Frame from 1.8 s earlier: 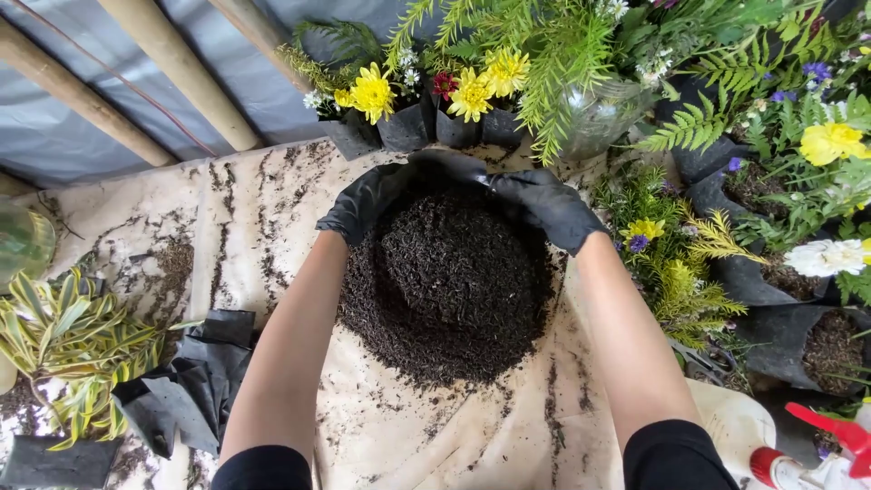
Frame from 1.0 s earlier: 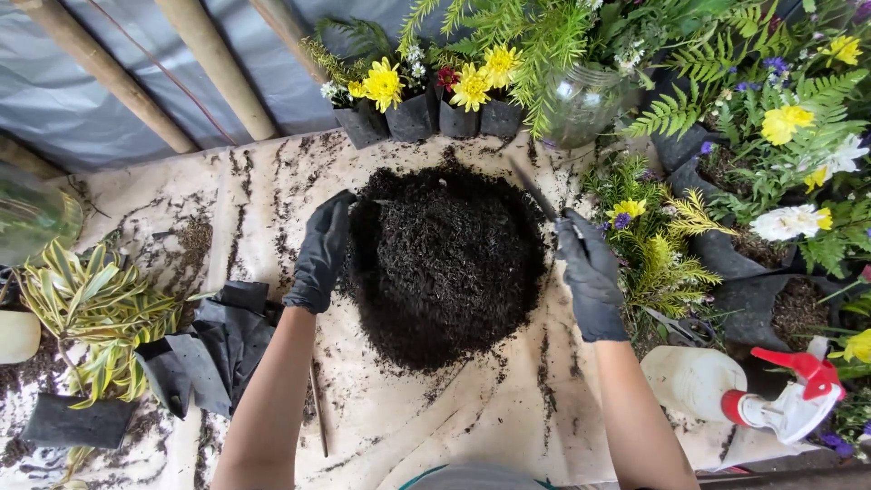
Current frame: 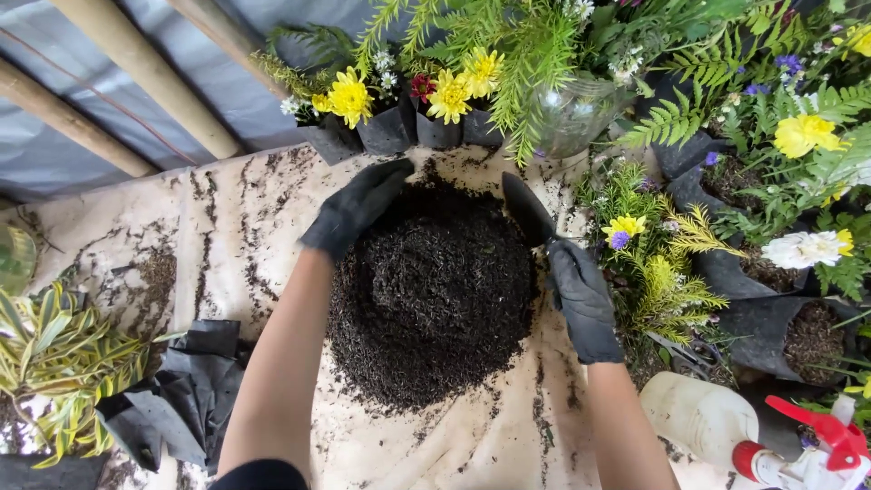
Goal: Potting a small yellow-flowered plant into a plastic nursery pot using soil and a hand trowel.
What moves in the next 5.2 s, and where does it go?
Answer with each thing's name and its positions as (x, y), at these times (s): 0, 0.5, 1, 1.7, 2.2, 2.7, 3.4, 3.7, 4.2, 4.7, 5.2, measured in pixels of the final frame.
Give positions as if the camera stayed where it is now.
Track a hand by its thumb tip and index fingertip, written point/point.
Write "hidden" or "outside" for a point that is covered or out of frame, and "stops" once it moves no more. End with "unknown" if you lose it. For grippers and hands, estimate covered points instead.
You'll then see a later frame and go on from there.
black hand trowel: (533, 220) (458, 257) (466, 387) (438, 336) (447, 288) (555, 323) (479, 258) (504, 320) (469, 373) (476, 278) (423, 412)
pile of dark soil: (433, 293) (418, 315) (433, 309) (424, 306) (426, 306) (429, 291) (434, 299) (430, 292) (429, 298) (427, 282) (434, 283)
left hand: (409, 190)/(414, 171) (352, 296)/(336, 255) (407, 253)/(404, 213) (319, 339)/(321, 304) (351, 312)/(345, 282) (332, 327)/(325, 302) (433, 245)/(408, 203) (428, 224)/(410, 188) (332, 342)/(327, 286) (415, 351)/(365, 311) (332, 338)/(328, 304)
right hand: (589, 251)/(565, 238) (493, 298)/(501, 272) (514, 428)/(504, 397) (500, 345)/(493, 326) (487, 319)/(497, 297) (584, 366)/(544, 370) (485, 307)/(482, 276) (542, 377)/(533, 340) (515, 365)/(503, 355) (527, 297)/(519, 297) (483, 408)/(469, 393)

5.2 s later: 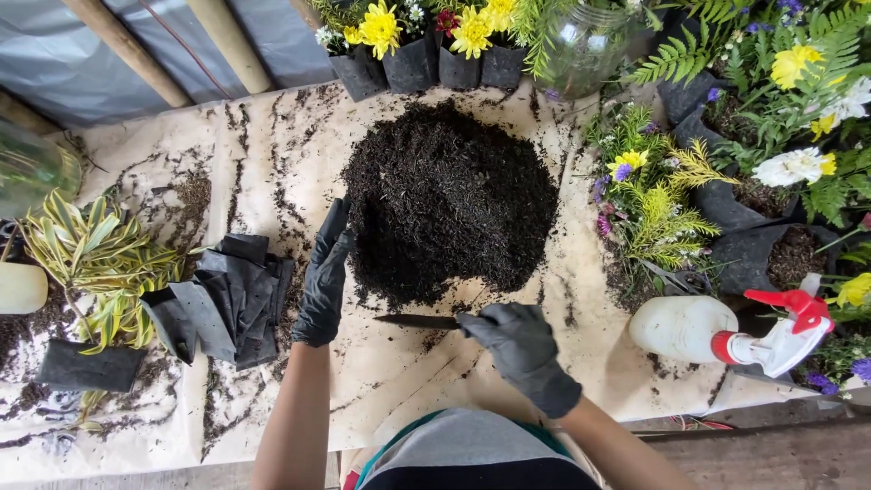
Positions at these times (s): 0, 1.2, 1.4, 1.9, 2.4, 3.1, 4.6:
black hand trowel: (433, 323) (562, 279) (542, 265) (522, 188) (563, 187) (484, 176) (510, 187)
left hand: (358, 233)/(356, 204) (344, 238)/(338, 209) (367, 222)/(344, 198) (376, 208)/(350, 198) (373, 205)/(352, 198) (372, 208)/(351, 200) (368, 227)/(343, 204)
right hand: (487, 323)/(475, 307) (569, 323)/(539, 330) (543, 298)/(518, 296) (551, 232)/(512, 233) (569, 209)/(544, 216) (520, 229)/(516, 211) (544, 237)/(526, 231)

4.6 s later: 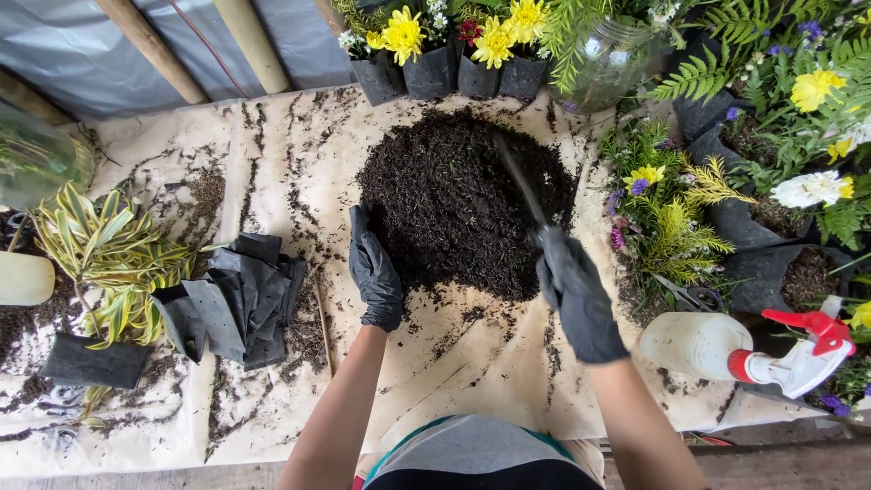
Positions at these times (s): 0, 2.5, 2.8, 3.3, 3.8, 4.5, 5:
black hand trowel: (527, 195) (521, 191) (514, 196) (485, 335) (474, 249) (546, 215) (574, 262)
black plastic nursery bag: (214, 318) (214, 318) (214, 318) (214, 318) (214, 318) (214, 318) (219, 300)
left hand: (380, 229)/(356, 205) (403, 161)/(400, 133) (459, 168)/(440, 121) (393, 188)/(388, 151) (373, 213)/(360, 197) (310, 277)/(293, 254) (237, 318)/(238, 318)
right hand: (560, 246)/(540, 239) (527, 232)/(507, 238) (531, 244)/(527, 230) (528, 326)/(518, 315) (509, 262)/(514, 243) (582, 266)/(558, 273) (585, 296)/(558, 292)

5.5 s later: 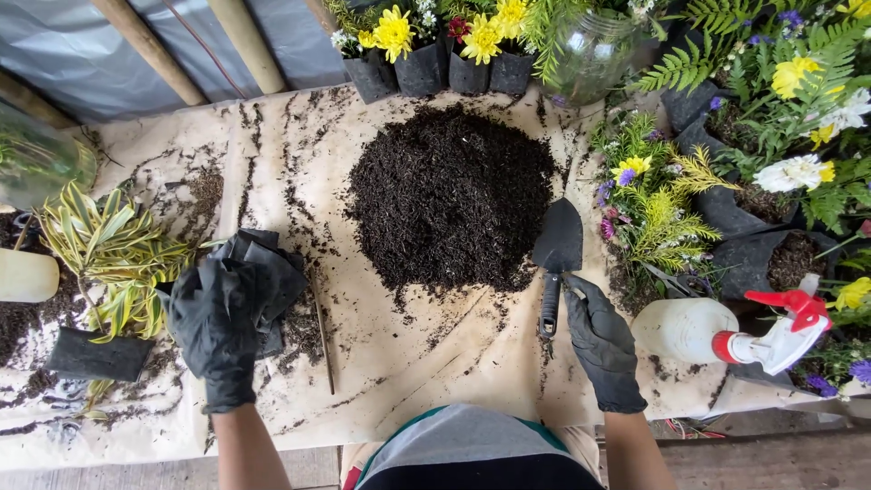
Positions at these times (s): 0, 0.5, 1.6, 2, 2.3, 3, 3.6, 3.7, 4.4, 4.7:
black hand trowel: (557, 253) (557, 253) (557, 253) (557, 253) (557, 253) (557, 253) (557, 253) (557, 253) (583, 238) (502, 297)
black plastic nursery bag: (218, 279) (185, 271) (446, 276) (453, 291) (450, 295) (456, 291) (450, 270) (451, 272) (387, 272) (376, 274)
left hand: (240, 282)/(193, 256) (141, 274)/(168, 247) (473, 294)/(479, 287) (489, 323)/(456, 261) (480, 303)/(451, 263) (449, 288)/(448, 282) (445, 290)/(436, 287) (448, 297)/(436, 293) (393, 299)/(380, 283) (382, 303)/(367, 289)
right hand: (570, 299)/(570, 278) (564, 300)/(556, 275) (479, 321)/(468, 319) (510, 314)/(502, 320) (472, 258)/(476, 268) (495, 264)/(513, 253) (483, 276)/(468, 256) (500, 274)/(505, 260) (601, 283)/(602, 265) (550, 307)/(563, 287)

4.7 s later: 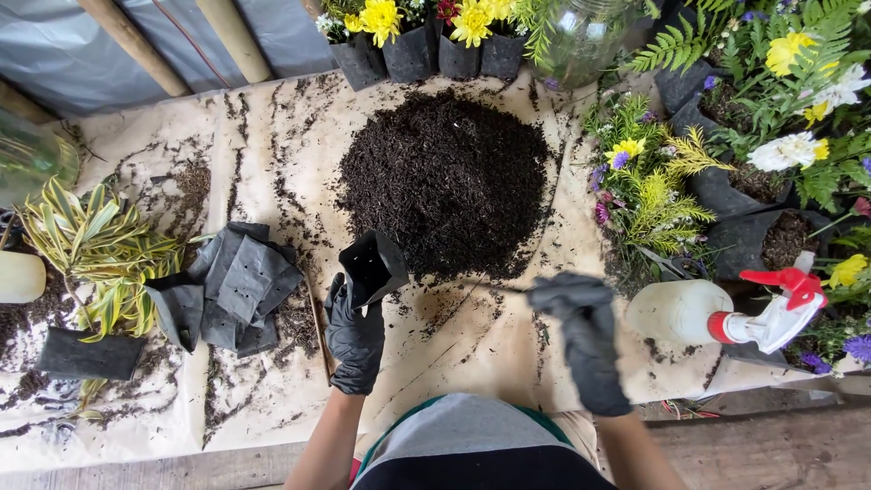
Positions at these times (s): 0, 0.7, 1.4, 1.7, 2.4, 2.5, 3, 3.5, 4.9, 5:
black hand trowel: (501, 287) (501, 272) (543, 254) (507, 248) (537, 286) (546, 268) (536, 242) (520, 236) (540, 241) (547, 231)
black plastic nursery bag: (373, 267) (431, 273) (442, 257) (439, 260) (434, 252) (438, 255) (450, 252) (446, 255) (444, 249) (448, 246)
left hand: (379, 296)/(364, 282) (435, 287)/(423, 271) (431, 283)/(430, 269) (427, 284)/(426, 270) (437, 273)/(425, 246) (438, 276)/(426, 247) (454, 252)/(448, 241) (441, 265)/(438, 235) (451, 259)/(440, 243) (449, 254)/(440, 236)
right hand: (548, 295)/(562, 275) (524, 294)/(547, 289) (585, 285)/(609, 272) (543, 280)/(563, 261) (589, 284)/(603, 271) (582, 291)/(585, 275) (574, 256)/(591, 246) (559, 250)/(596, 232) (582, 259)/(618, 245) (599, 243)/(631, 235)

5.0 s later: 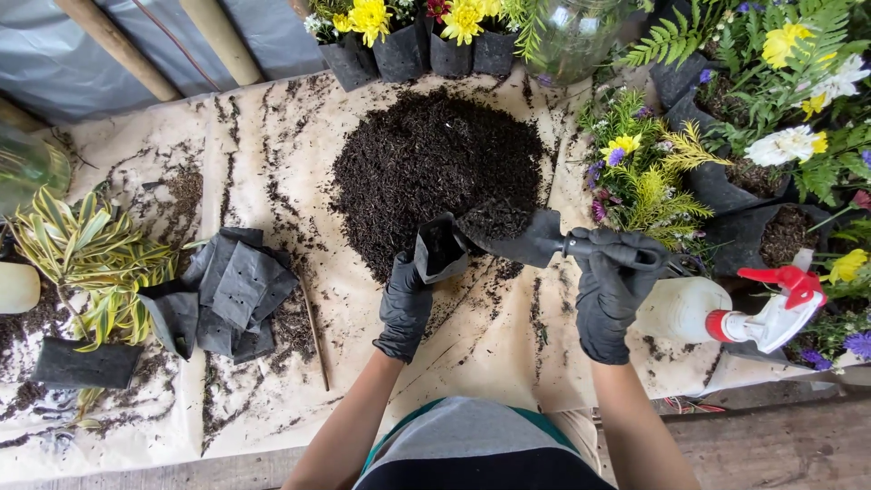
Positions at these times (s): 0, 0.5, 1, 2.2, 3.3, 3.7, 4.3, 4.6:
black hand trowel: (536, 238) (510, 243) (567, 231) (528, 244) stops
black plastic nursery bag: (441, 250) (442, 249) (439, 249) (439, 250) (431, 262) (430, 263) (434, 266) (444, 268)
thin wooden stick: (317, 332) (317, 332) (309, 305) (457, 258) hidden hidden hidden hidden
left hand: (443, 257)/(433, 240) (434, 262)/(421, 250) (336, 323)/(313, 298) (419, 272)/(410, 254) (418, 246)/(411, 230) (409, 246)/(408, 232) (413, 243)/(417, 231) (442, 245)/(433, 231)
right hand: (592, 246)/(624, 237) (528, 275)/(561, 259) (563, 285)/(580, 281) (505, 246)/(567, 245) (428, 249)/(434, 252) (428, 256)/(430, 256) (438, 247)/(447, 259) (446, 243)/(453, 254)

